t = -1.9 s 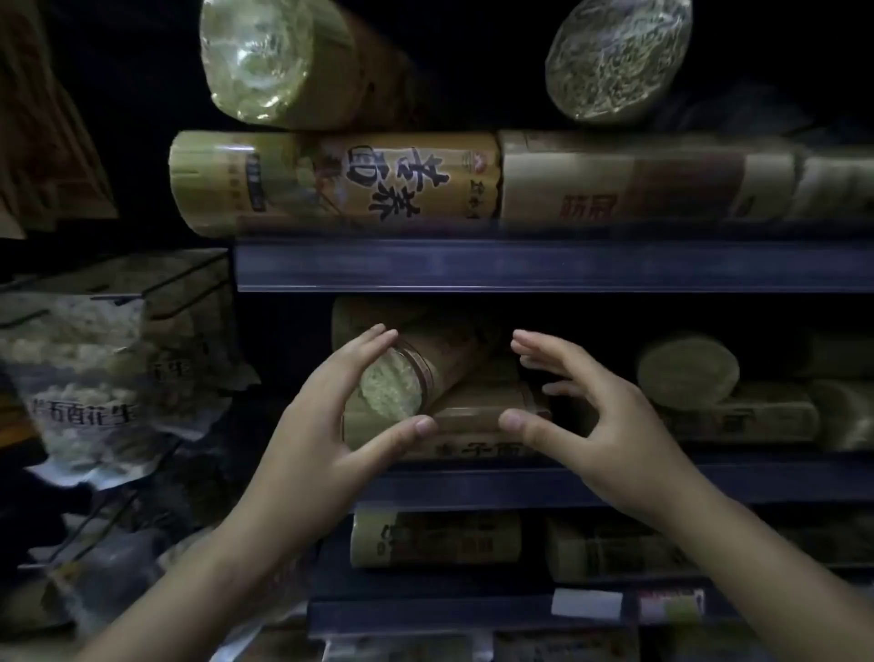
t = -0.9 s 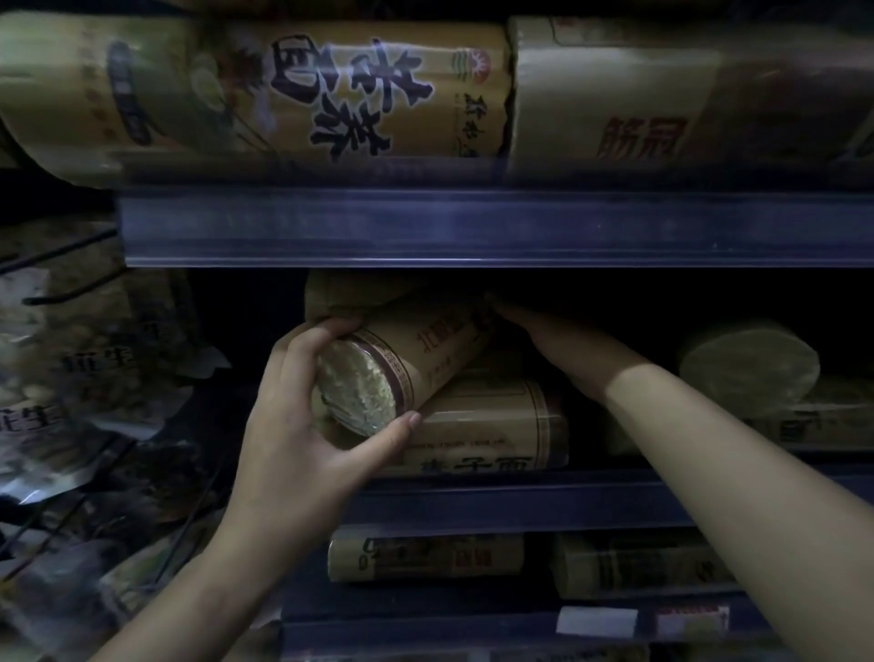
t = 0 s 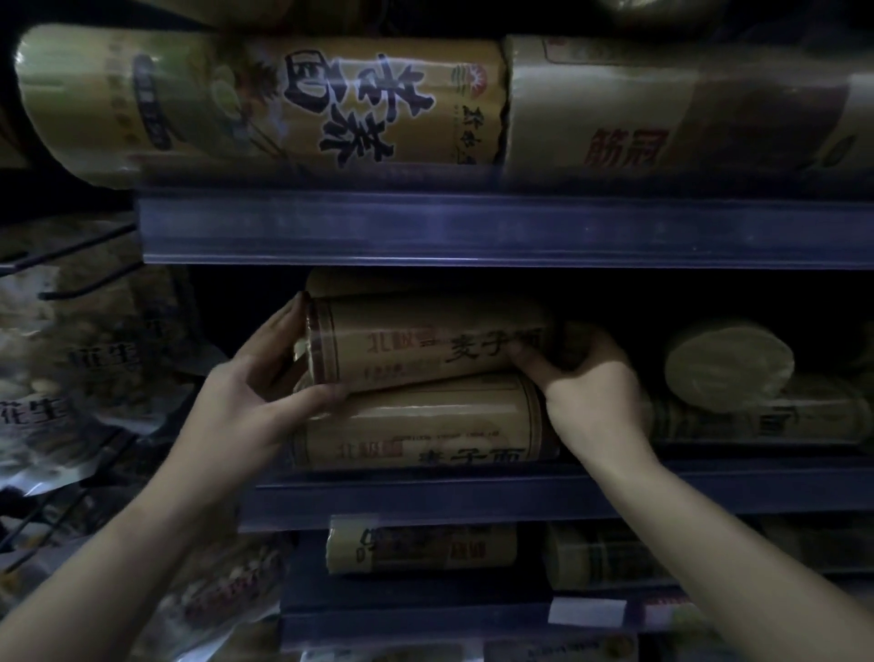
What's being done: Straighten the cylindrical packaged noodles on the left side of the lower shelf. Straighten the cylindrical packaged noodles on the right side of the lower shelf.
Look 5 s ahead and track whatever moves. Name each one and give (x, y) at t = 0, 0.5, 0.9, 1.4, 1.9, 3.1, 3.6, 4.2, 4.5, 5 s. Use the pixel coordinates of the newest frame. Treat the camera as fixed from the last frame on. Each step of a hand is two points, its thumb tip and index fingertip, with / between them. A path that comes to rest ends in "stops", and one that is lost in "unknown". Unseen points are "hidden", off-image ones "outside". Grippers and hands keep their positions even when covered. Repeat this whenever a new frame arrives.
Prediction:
tan noodle roll with green bands: (728, 364) (728, 364) (728, 364) (728, 364) (728, 364) (740, 348) (702, 345) (684, 340) (683, 340) (694, 339)
left hand: (347, 394)/(317, 297) (331, 374)/(318, 290) (327, 375)/(318, 298) (339, 373)/(322, 300) (378, 403)/(342, 306) (832, 379)/(706, 310) (764, 387)/(671, 311) (706, 393)/(667, 316) (690, 395)/(657, 314) (627, 359)/(592, 309)
right hand: (513, 342)/(535, 331) (523, 361)/(544, 338) (525, 365)/(546, 340) (516, 381)/(537, 339) (632, 428)/(665, 315) (771, 407)/(773, 344) (748, 411)/(742, 358) (743, 339)/(762, 287) (766, 336)/(749, 293) (786, 339)/(808, 312)

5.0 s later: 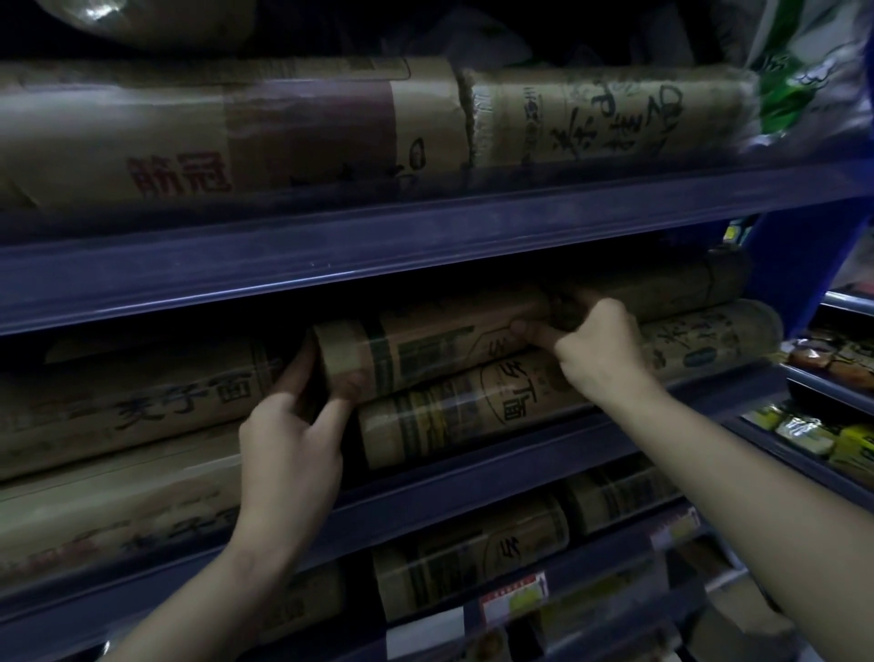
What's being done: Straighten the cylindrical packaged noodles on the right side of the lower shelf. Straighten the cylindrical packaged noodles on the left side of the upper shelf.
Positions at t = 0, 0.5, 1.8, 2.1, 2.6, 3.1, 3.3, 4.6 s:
tan noodle roll with green bands: (437, 338) (456, 333) (468, 353) stops
left hand: (350, 378)/(318, 332) (351, 342)/(345, 337) (45, 307)/(167, 294) unknown
right hand: (510, 322)/(539, 292) (521, 302)/(548, 288) (449, 293)/(445, 231) unknown

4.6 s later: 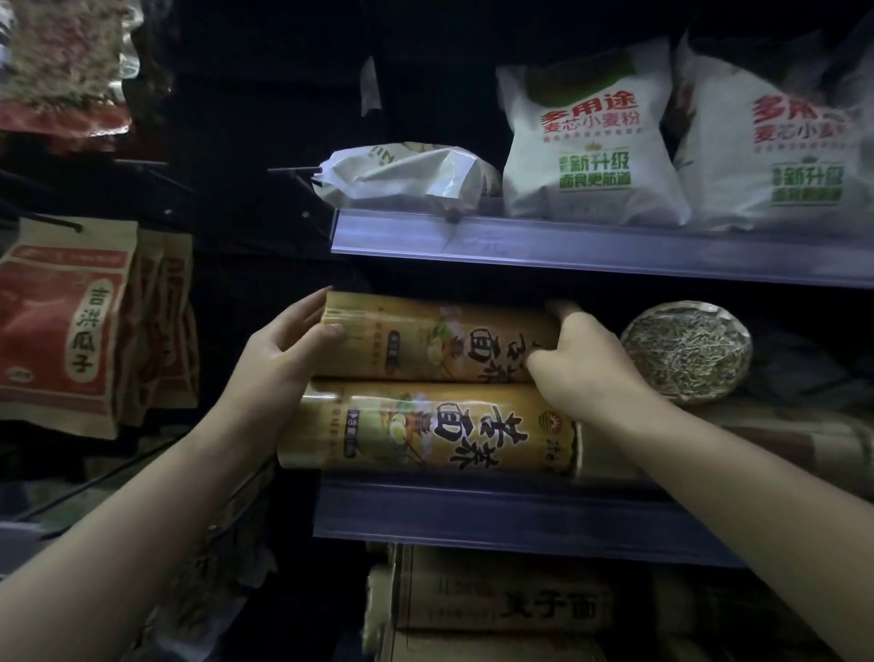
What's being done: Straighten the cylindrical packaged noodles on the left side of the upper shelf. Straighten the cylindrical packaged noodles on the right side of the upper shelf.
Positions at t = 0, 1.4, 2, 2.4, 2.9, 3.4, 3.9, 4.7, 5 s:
beige and brown noodle roll: (684, 352) (684, 352) (684, 352) (703, 350) (671, 348) (682, 353) (682, 352) (683, 357) (679, 358)
left hand: (340, 328)/(339, 290) (387, 350)/(353, 280) (745, 385)/(667, 295) (785, 391)/(685, 287) (715, 388)/(664, 304) (692, 381)/(648, 301) (655, 363)/(606, 282) (595, 349)/(581, 329) (593, 349)/(574, 326)
right hand: (541, 355)/(544, 316) (525, 389)/(535, 313) outside (863, 395)/(829, 322) (755, 340)/(755, 321) (756, 335)/(742, 332) (775, 352)/(781, 339) (776, 359)/(799, 327) (777, 363)/(801, 337)

